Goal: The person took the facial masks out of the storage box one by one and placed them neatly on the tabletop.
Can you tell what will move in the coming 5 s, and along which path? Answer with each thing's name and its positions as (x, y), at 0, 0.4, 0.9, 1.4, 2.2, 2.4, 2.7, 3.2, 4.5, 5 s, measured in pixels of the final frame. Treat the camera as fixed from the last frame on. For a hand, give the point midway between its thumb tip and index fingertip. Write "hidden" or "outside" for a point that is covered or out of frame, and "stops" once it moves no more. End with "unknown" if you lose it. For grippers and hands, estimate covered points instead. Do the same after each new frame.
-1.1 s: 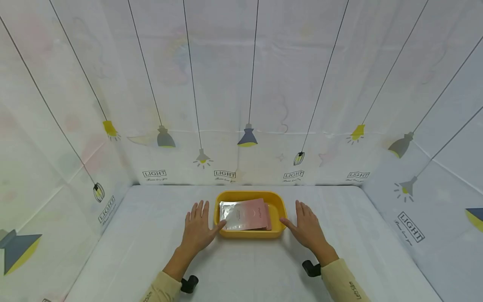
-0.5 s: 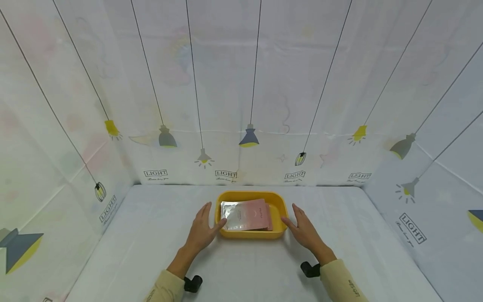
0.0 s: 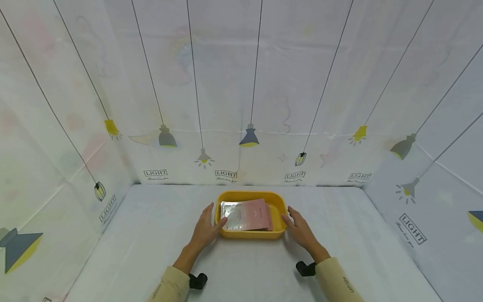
yellow plastic storage box: (252, 215) (252, 215) (251, 215) (252, 215) (246, 216) (239, 216) (225, 215) (211, 215) stops
pink and silver facial mask packet: (244, 215) (244, 215) (244, 215) (244, 215) (239, 215) (232, 216) (219, 215) (204, 216) stops
left hand: (226, 209) (227, 210) (226, 209) (225, 209) (218, 209) (210, 210) (197, 209) (181, 209) stops
right hand: (290, 208) (289, 211) (289, 212) (289, 212) (283, 212) (276, 212) (263, 212) (248, 211) (248, 208) (248, 191)

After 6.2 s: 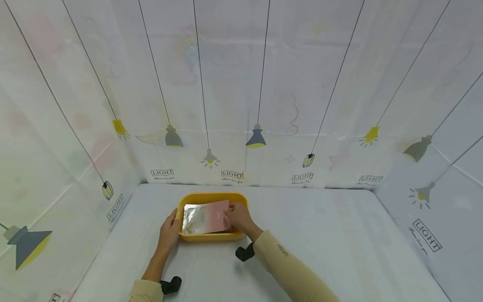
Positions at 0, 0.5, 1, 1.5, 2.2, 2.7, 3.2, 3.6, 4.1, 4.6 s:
pink and silver facial mask packet: (207, 217) (206, 217) (206, 217) (207, 217) (206, 217) (208, 213) (217, 208) (219, 208) (223, 205) (228, 203)
right hand: (233, 209) (233, 208) (234, 208) (232, 213) (230, 212) (232, 206) (241, 202) (245, 201) (249, 199) (255, 196)

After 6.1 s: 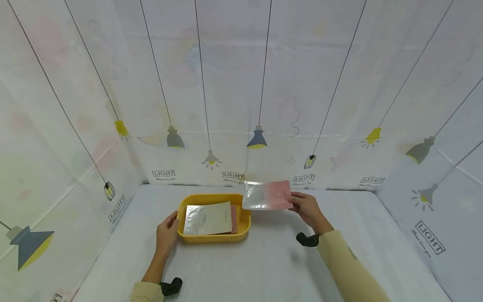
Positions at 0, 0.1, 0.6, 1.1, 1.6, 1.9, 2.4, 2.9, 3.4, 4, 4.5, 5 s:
pink and silver facial mask packet: (267, 195) (270, 196) (276, 202) (276, 205) (274, 206) stops
right hand: (293, 193) (296, 194) (300, 200) (298, 202) (298, 204) (300, 205) (291, 197) (273, 190) (256, 191) (244, 197) (235, 209) (233, 213)

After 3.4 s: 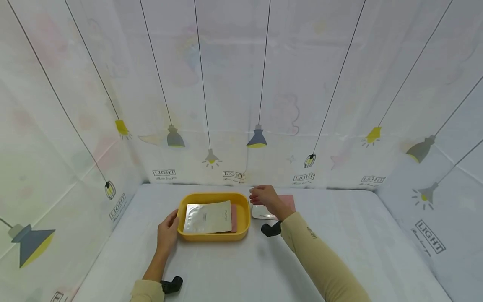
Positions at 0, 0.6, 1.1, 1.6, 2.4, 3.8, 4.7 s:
cream facial mask packet: (208, 217) (208, 217) (208, 217) (208, 217) (207, 217) (243, 196) (306, 196)
right hand: (256, 190) (244, 196) (235, 208) (233, 212) (232, 211) (267, 189) (329, 193)

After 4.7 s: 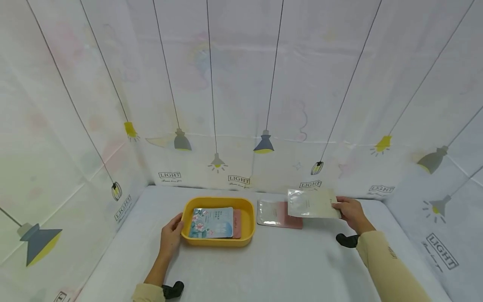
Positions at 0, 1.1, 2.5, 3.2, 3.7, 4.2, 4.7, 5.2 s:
cream facial mask packet: (312, 203) (325, 219) stops
right hand: (336, 201) (352, 215) (318, 197) (287, 192) (267, 192) (249, 200) (239, 212) (236, 216)

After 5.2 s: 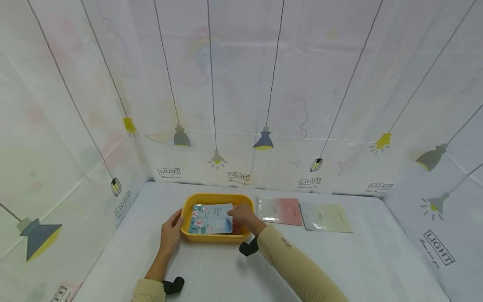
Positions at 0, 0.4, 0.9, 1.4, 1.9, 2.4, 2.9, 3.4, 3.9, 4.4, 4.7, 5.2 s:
blue floral facial mask packet: (211, 219) (210, 218) (209, 218) (209, 217) (216, 207) (226, 205) (248, 211) (274, 221) (284, 232) (281, 240) stops
right hand: (236, 213) (235, 212) (231, 214) (232, 211) (240, 203) (250, 201) (272, 206) (297, 216) (307, 227) (305, 236) (307, 235) (304, 223)

